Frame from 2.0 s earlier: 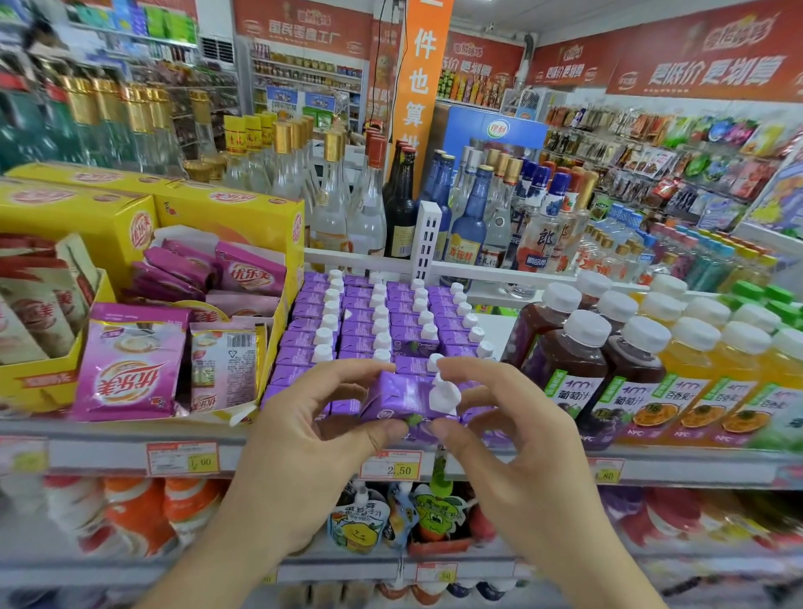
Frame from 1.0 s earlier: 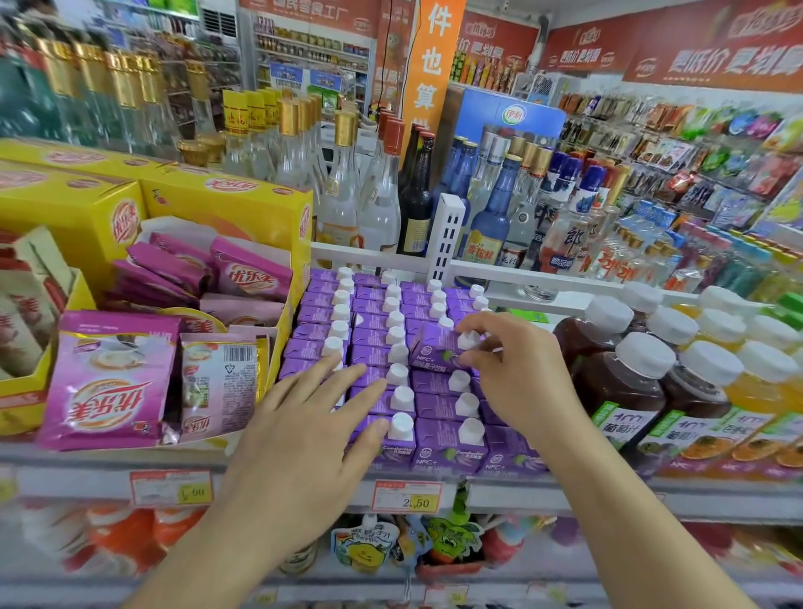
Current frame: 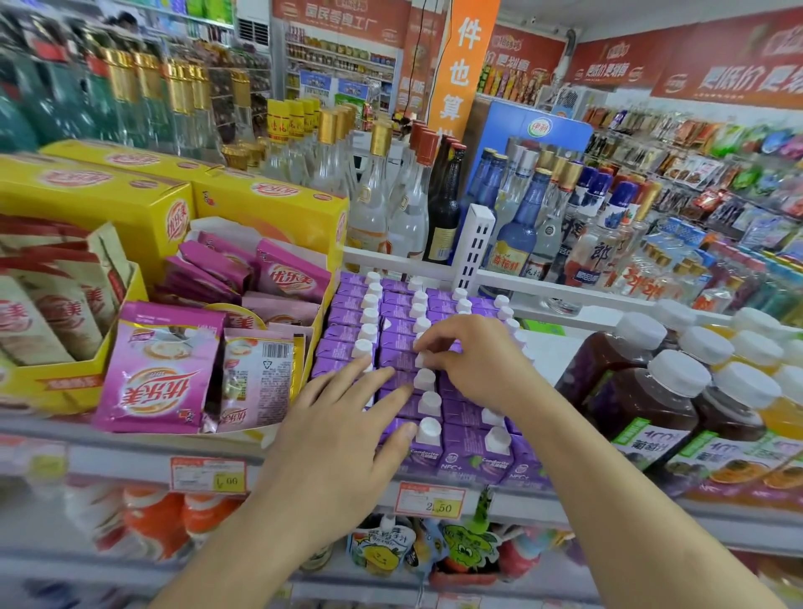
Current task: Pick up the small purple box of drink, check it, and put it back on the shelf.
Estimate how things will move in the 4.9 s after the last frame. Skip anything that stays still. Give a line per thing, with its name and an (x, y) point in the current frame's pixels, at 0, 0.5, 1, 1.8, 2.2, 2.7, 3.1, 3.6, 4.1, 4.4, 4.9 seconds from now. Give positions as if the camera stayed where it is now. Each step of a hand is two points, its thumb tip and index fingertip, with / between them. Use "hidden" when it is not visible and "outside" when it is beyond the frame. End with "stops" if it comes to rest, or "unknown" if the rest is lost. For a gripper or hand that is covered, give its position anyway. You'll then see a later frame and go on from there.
small purple drink box: (403, 360) (453, 353) (453, 442) (471, 504) (487, 481) (493, 497) (496, 493) (483, 487) (500, 480) (495, 475) (493, 465)
left hand: (411, 419)/(413, 373) (409, 388)/(385, 342) (426, 429)/(425, 406) (487, 486)/(490, 505) (448, 465)/(451, 431) (503, 504)/(504, 491) (454, 483)/(477, 452) (438, 495)/(468, 451) (454, 467)/(466, 468) (447, 485)/(453, 438) (483, 518)/(467, 417)
right hand: (427, 355)/(416, 351) (491, 328)/(478, 324) (492, 497)/(496, 401) (456, 554)/(505, 440) (498, 531)/(541, 446) outside/(455, 518) (514, 532)/(550, 451) (488, 539)/(530, 451) (540, 490)/(534, 433) (524, 513)/(541, 436) (538, 481)/(544, 442)

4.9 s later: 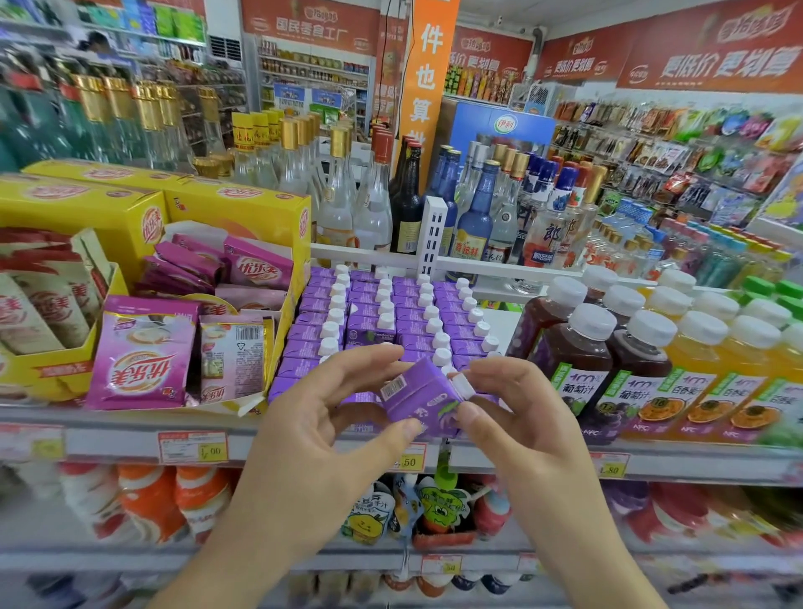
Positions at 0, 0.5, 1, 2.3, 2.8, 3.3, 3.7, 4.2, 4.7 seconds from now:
small purple drink box: (424, 399) (414, 339) (366, 317) hidden hidden hidden hidden hidden (365, 335)
small purple drink box: (307, 333) (307, 333) (307, 333) (307, 333) (341, 293) (403, 366) (426, 384) (417, 412) (407, 414)
left hand: (413, 438)/(400, 361) (361, 378)/(357, 329) (332, 382)/(333, 355) (332, 387)/(332, 356) (334, 377)/(316, 326) (383, 382)/(379, 323) (398, 402)/(387, 347) (396, 415)/(405, 401) (344, 398)/(373, 383)
right hand: (465, 411)/(472, 382) (451, 341)/(453, 339) (394, 310)/(393, 307) (330, 329)/(318, 318) (369, 276)/(357, 271) (445, 327)/(427, 329) (455, 436)/(459, 342) (409, 454)/(437, 349) (419, 453)/(442, 379)

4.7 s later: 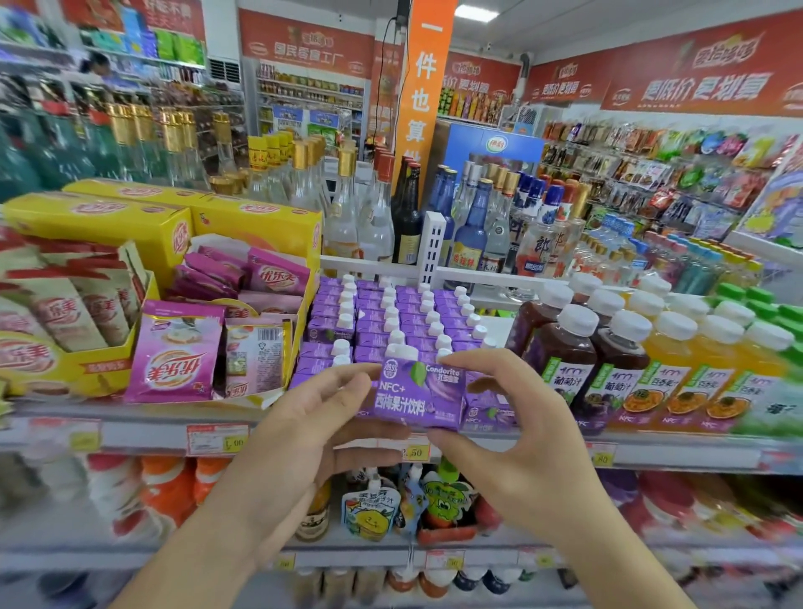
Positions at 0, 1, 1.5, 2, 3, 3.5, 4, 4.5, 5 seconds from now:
small purple drink box: (420, 393) (418, 405) (411, 397) (418, 398) (375, 367) (328, 309) (322, 320) (323, 338) (323, 338)
small purple drink box: (325, 328) (325, 328) (325, 328) (325, 328) (325, 328) (325, 328) (325, 328) (325, 328) (353, 303)
left hand: (365, 382)/(388, 372) (398, 408)/(415, 379) (367, 376)/(397, 393) (382, 396)/(401, 384) (366, 389)/(357, 338) (326, 371)/(334, 362) (326, 373)/(334, 359) (325, 370)/(333, 359) (327, 358)/(320, 324)
right hand: (431, 427)/(450, 364) (437, 430)/(440, 350) (435, 407)/(444, 372) (427, 416)/(445, 368) (410, 378)/(406, 357) (351, 306)/(355, 296) (354, 320)/(346, 318) (335, 314)/(336, 316) (369, 287)/(370, 282)

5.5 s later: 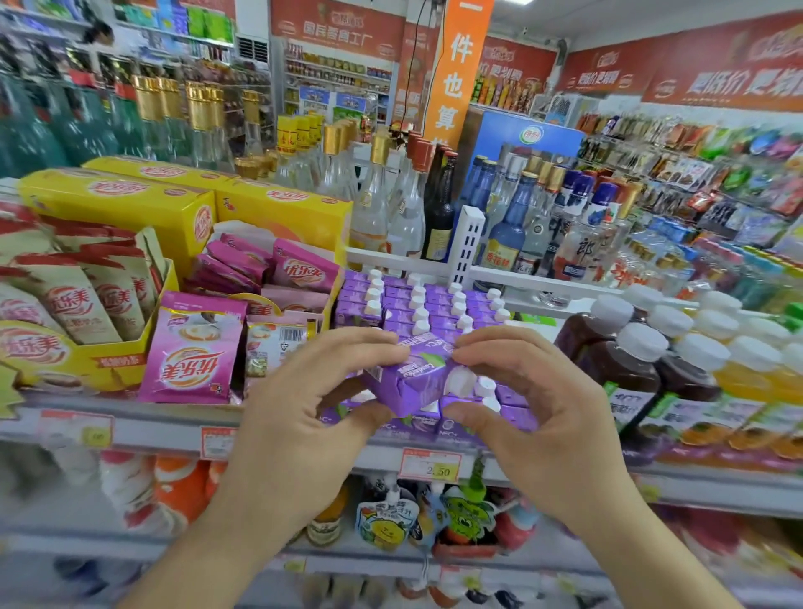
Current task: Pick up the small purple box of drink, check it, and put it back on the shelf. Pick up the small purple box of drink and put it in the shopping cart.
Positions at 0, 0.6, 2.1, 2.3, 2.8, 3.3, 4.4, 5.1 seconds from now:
small purple drink box: (413, 374) (391, 541) outside outside hidden hidden hidden hidden
small purple drink box: (402, 331) (402, 331) (402, 331) (402, 331) (402, 331) hidden (464, 346) (483, 395)
left hand: (386, 407)/(403, 357) (377, 561)/(367, 509) outside outside (255, 576)/(281, 532) (407, 354)/(401, 317) (455, 337)/(443, 303) (447, 377)/(449, 350)
right hand: (453, 407)/(461, 363) (416, 547)/(419, 497) outside outside (302, 561)/(299, 537) (447, 324)/(440, 314) (487, 308)/(485, 310) (492, 443)/(516, 359)

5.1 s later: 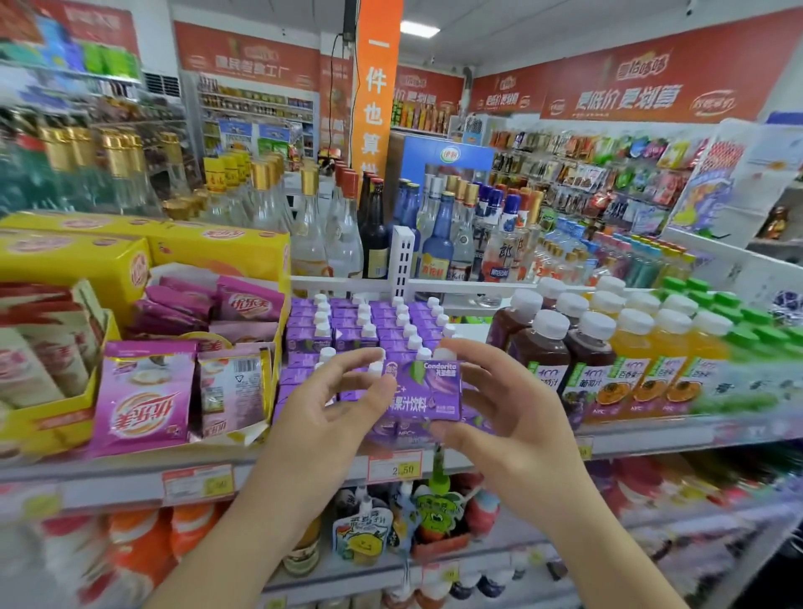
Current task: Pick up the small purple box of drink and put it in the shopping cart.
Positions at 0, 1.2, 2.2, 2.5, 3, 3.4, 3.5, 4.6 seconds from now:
small purple drink box: (424, 388) (386, 386) (379, 383) (364, 376) (365, 387) (355, 382) (361, 387) (347, 318)
left hand: (390, 376)/(389, 354) (372, 398)/(373, 375) (394, 429)/(371, 348) (355, 379)/(341, 349) (354, 364)/(370, 371) unknown
right hand: (436, 426)/(446, 352) (375, 437)/(399, 320) (393, 432)/(400, 377) (396, 401)/(400, 364) (376, 414)/(394, 352) (363, 425)/(375, 351) (374, 427)/(376, 364) (372, 320)/(373, 316)

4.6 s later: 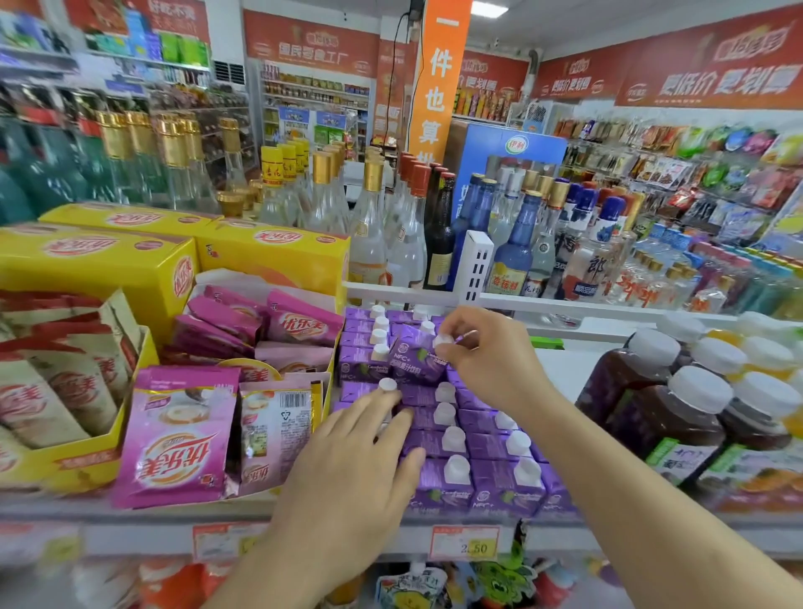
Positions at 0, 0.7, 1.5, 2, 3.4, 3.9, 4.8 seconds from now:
small purple drink box: (419, 354) (417, 373) (420, 377) hidden hidden hidden hidden
small purple drink box: hidden hidden (481, 363) (490, 433) (498, 485) (527, 496) (494, 488)
left hand: (415, 449)/(405, 425) (418, 447)/(411, 407) (423, 445)/(415, 396) (477, 439)/(456, 389) (429, 472)/(483, 485) (478, 506)/(473, 450) (452, 481)/(476, 416)
right hand: (442, 349)/(445, 346) (454, 361)/(437, 364) (505, 345)/(492, 342) (512, 374)/(507, 380) (516, 562)/(546, 453) (519, 560)/(537, 464) (514, 524)/(492, 450)

